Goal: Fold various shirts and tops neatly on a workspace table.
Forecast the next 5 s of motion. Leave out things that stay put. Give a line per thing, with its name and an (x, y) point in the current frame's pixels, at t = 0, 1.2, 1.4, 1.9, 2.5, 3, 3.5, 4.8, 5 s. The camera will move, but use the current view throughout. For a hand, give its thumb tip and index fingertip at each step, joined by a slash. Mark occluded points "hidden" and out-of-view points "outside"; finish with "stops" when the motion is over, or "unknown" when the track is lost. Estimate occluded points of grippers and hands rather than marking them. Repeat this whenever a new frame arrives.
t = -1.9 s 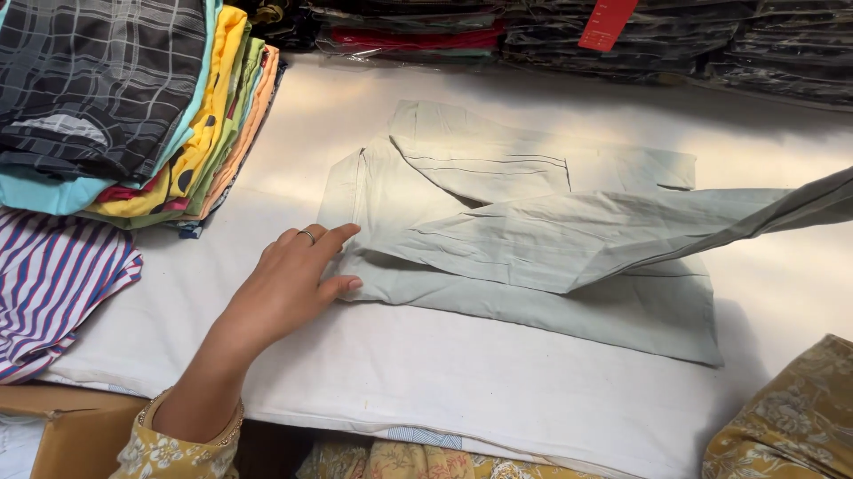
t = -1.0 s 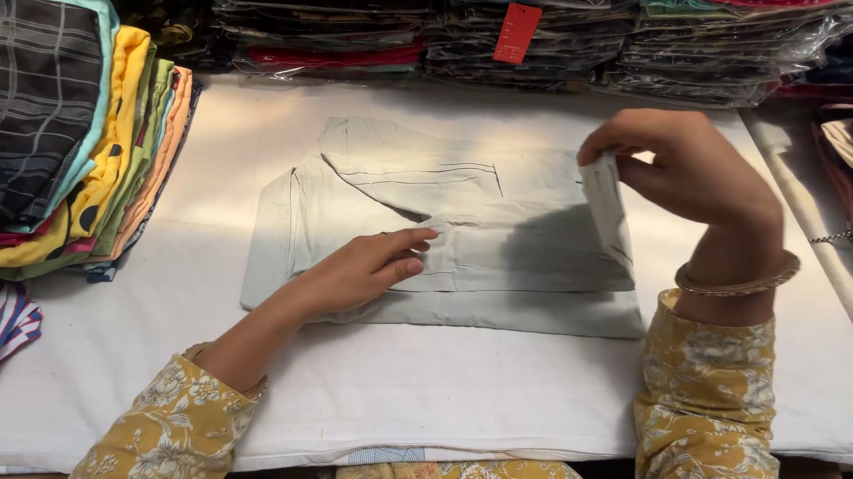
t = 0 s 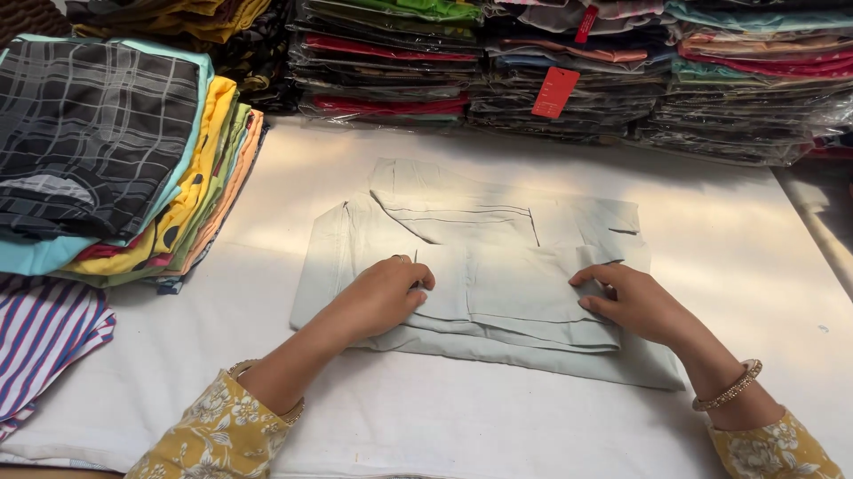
pale green collared shirt: (482, 273) (468, 264) (467, 258) (469, 276) (483, 285) (478, 288) (475, 293) (482, 293) (482, 287)
left hand: (424, 296)/(426, 289) (445, 150)/(472, 134) (438, 141)/(465, 122) (390, 257)/(415, 241) (366, 199)/(361, 168) (370, 212)/(378, 195) (362, 234)/(364, 202) (367, 206)/(357, 195) (367, 201)/(358, 196)
right hand: (579, 295)/(576, 280) (474, 212)/(499, 157) (534, 187)/(532, 170) (591, 265)/(569, 236) (647, 224)/(645, 210) (622, 227)/(620, 200) (628, 253)/(618, 245) (615, 236)/(622, 231) (627, 221)/(630, 217)

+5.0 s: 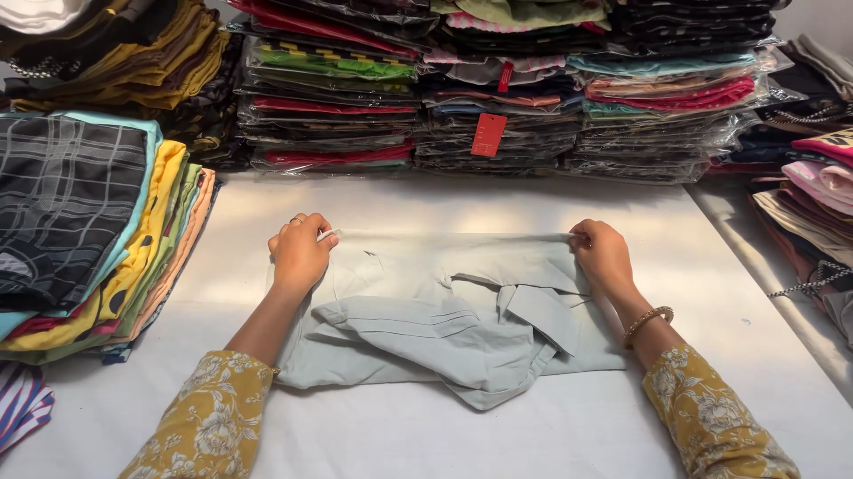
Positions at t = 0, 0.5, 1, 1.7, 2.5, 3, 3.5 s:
pale green collared shirt: (450, 309) (453, 319) (454, 317) (438, 306) (434, 304) (454, 299) (432, 306)
left hand: (335, 237)/(326, 233) (397, 288)/(395, 259) (388, 285)/(383, 252) (379, 278)/(374, 243) (386, 255)/(408, 258) (385, 273)/(398, 238) (357, 242)/(360, 212)
right hand: (572, 236)/(576, 231) (530, 280)/(527, 253) (556, 272)/(560, 246) (561, 349)/(530, 304) (767, 449)/(759, 463) (638, 218)/(645, 212) (485, 289)/(484, 276)

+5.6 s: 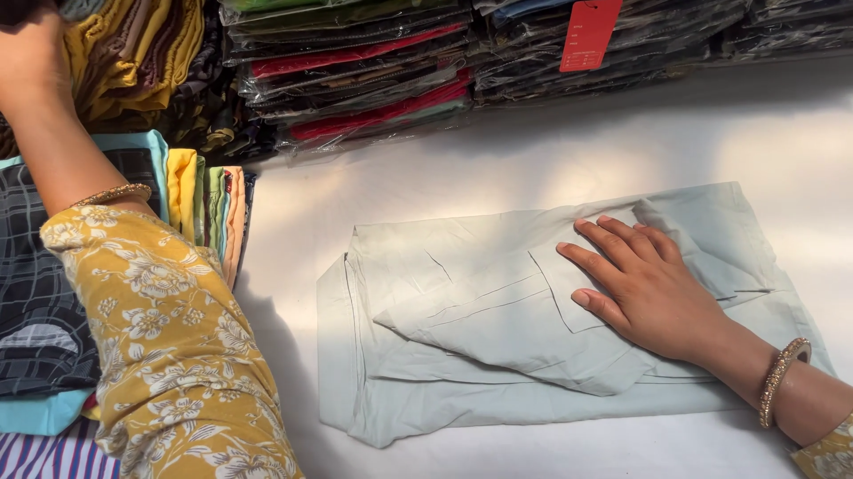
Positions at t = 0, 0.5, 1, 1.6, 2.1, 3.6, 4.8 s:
pale green collared shirt: (546, 319) (546, 319) (546, 319) (546, 319) (546, 319) (546, 319) (535, 302)
bunch of folded white, black and yellow clothes: (29, 11) (36, 59) (48, 137) outside (22, 270) hidden (50, 332)
right hand: (577, 296)/(565, 248) (587, 296)/(574, 248) (593, 298)/(580, 254) (596, 302)/(584, 258) (588, 303)/(576, 260) (642, 226)/(614, 198) (708, 250)/(731, 232)

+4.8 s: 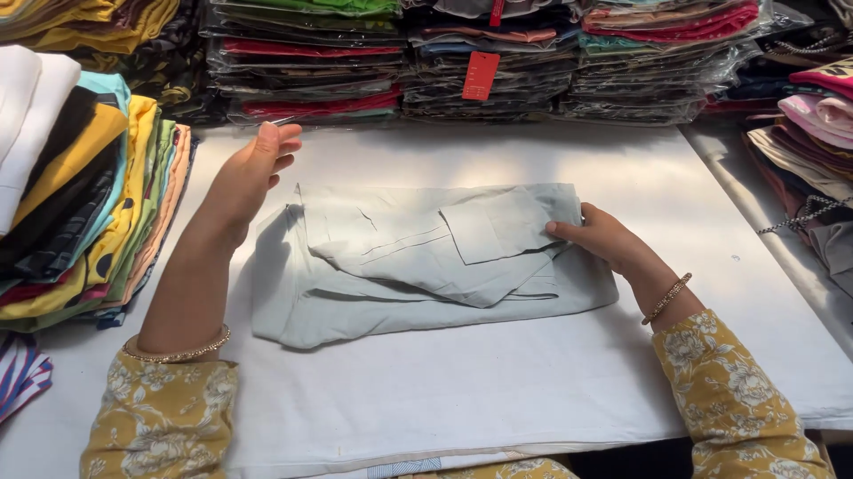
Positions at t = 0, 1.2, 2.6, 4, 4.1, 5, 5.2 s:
pale green collared shirt: (433, 262) (389, 267) (348, 264) (359, 254) (341, 255) (454, 250) (456, 250)
left hand: (268, 129)/(296, 130) (404, 223)/(376, 177) (308, 266)/(295, 216) (296, 211)/(284, 194) (279, 206)/(275, 184) (338, 199)/(341, 196) (369, 198)/(359, 183)
right hand: (548, 228)/(562, 224) (481, 197)/(470, 190) (358, 277)/(347, 239) (348, 325)/(338, 311) (381, 291)/(366, 274) (560, 204)/(547, 206) (541, 206)/(531, 209)

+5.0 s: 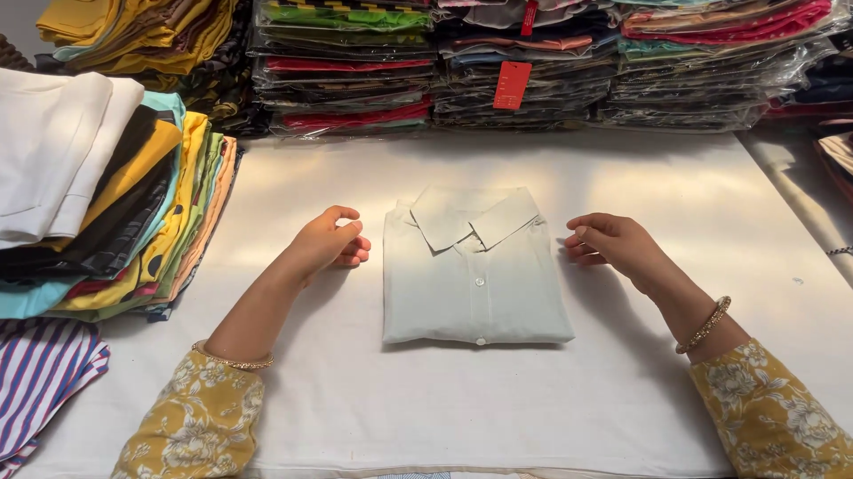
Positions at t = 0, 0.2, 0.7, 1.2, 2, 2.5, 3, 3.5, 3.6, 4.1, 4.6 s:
pale green collared shirt: (473, 270) (475, 270) (471, 281) (472, 279) (469, 276) (468, 279) (471, 281) (471, 281) (481, 279) (475, 283) (439, 244)
left hand: (357, 222)/(361, 218) (387, 220)/(379, 205) (385, 214)/(387, 200) (399, 213)/(383, 220) (387, 213)/(381, 192) (383, 213)/(385, 195) (452, 267)/(441, 225) (380, 241)/(369, 227) (386, 260)/(368, 235) (425, 298)/(411, 250) (378, 264)/(358, 192)
right hand: (582, 225)/(570, 226) (562, 227)/(552, 229) (561, 230)/(552, 232) (556, 233)/(550, 233) (542, 229)/(538, 227) (528, 228)/(529, 215) (473, 262)/(470, 226) (544, 266)/(553, 244) (542, 279)/(554, 251) (524, 294)/(547, 246) (489, 271)/(479, 234)

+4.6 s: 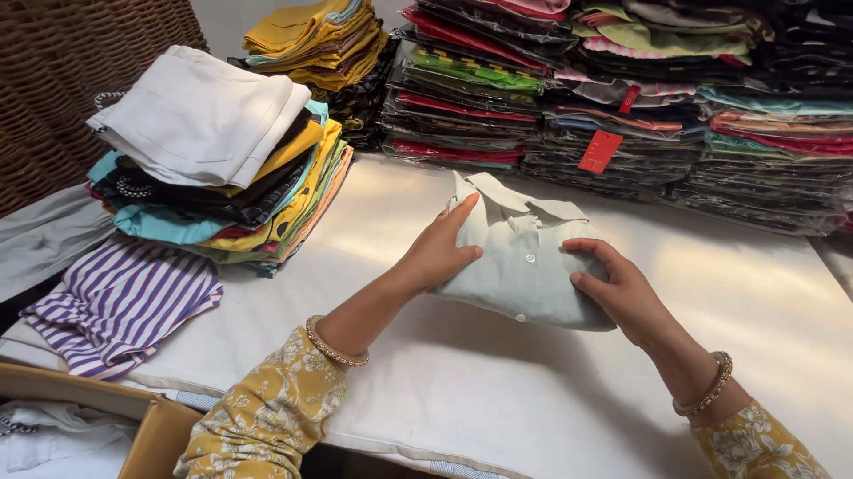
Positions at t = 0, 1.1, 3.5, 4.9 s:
pale green collared shirt: (524, 253) (197, 120) (401, 80) (401, 80)
black garment: hidden hidden (304, 143) outside
left hand: (479, 252)/(473, 192) (244, 98)/(212, 70) (366, 45)/(382, 31) (497, 278)/(514, 246)
right hand: (572, 278)/(567, 247) (347, 266)/(320, 232) (506, 286)/(493, 263) outside

